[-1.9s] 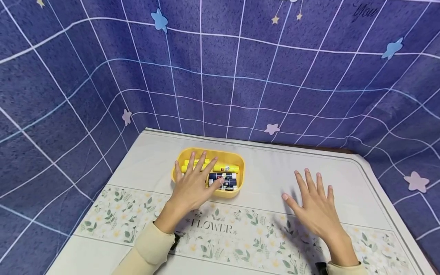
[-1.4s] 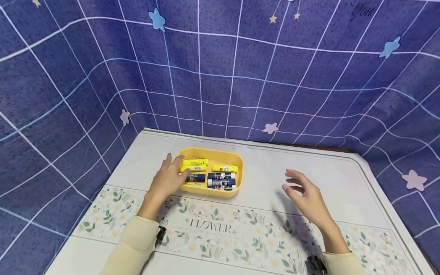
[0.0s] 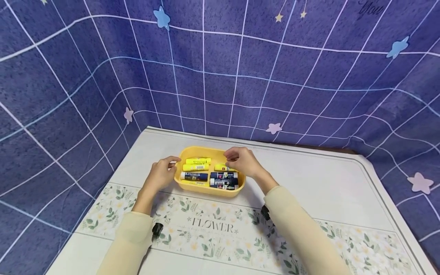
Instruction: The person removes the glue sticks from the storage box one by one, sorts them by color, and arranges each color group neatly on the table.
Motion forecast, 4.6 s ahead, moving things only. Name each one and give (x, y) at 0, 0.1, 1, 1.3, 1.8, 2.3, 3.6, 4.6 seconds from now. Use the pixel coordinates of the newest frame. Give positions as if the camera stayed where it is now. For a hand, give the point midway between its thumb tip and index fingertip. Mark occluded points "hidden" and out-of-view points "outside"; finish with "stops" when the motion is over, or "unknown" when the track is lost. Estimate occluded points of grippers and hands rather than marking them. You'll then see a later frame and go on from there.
yellow glue stick: (225, 167) (225, 167) (221, 165) (220, 164) (241, 151) (279, 166) (276, 171) (276, 171)
right hand: (221, 159) (219, 160) (219, 164) (217, 164) (235, 149) (274, 163) (266, 158) (214, 169)

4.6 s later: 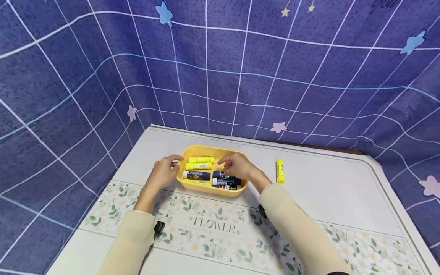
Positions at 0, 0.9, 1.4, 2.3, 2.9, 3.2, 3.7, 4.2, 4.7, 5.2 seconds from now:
dark blue glue stick: (224, 175) (226, 168) (257, 166) (277, 211) (274, 212) (273, 212) (265, 211) stops
right hand: (216, 169) (217, 163) (252, 159) (273, 204) (270, 205) (271, 206) (266, 187) (229, 169) (220, 172) (217, 180)

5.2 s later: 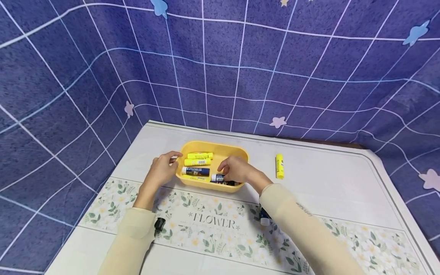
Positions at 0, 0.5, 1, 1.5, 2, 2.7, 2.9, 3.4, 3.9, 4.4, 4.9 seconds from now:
dark blue glue stick: (222, 179) (222, 177) (229, 166) (278, 175) (289, 209) stops
right hand: (216, 176) (214, 175) (221, 161) (274, 169) (286, 202) (284, 202) (283, 202) (286, 182) (255, 161) (221, 165) (215, 180)

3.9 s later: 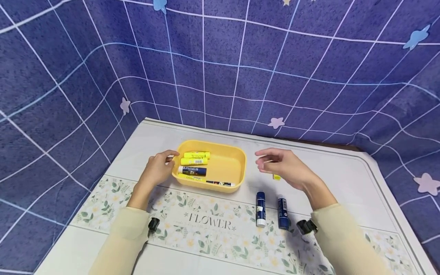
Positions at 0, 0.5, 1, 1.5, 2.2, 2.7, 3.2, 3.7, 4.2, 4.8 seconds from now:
dark blue glue stick: (220, 183) (220, 183) (220, 183) (216, 182) (225, 169) (266, 167) (301, 199) (306, 215) (307, 217) (303, 214)
right hand: (253, 162) (219, 165) (212, 180) (214, 183) (218, 165) (261, 161) (296, 192) (300, 208) (300, 209) (303, 195)

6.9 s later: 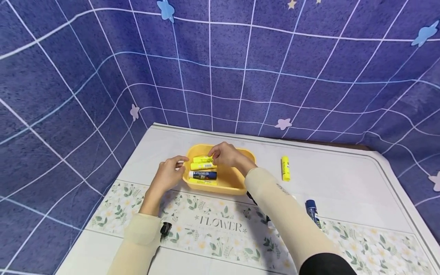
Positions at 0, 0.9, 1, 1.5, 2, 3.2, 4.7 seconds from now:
yellow glue stick: (203, 166) (207, 162) (211, 157) (272, 133) (304, 164) (304, 169) (302, 169)
right hand: (207, 160) (209, 162) (213, 158) (273, 138) (303, 167) (301, 174) (207, 167)

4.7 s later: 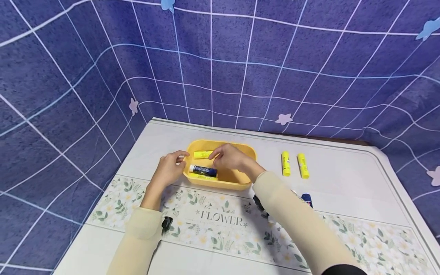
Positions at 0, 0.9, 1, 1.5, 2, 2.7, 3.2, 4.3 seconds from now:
dark blue glue stick: (203, 170) (203, 169) (202, 169) (213, 158) (239, 143) (302, 162) (326, 197) (330, 215)
right hand: (207, 163) (202, 171) (202, 171) (212, 160) (239, 146) (301, 167) (325, 199) (329, 217)

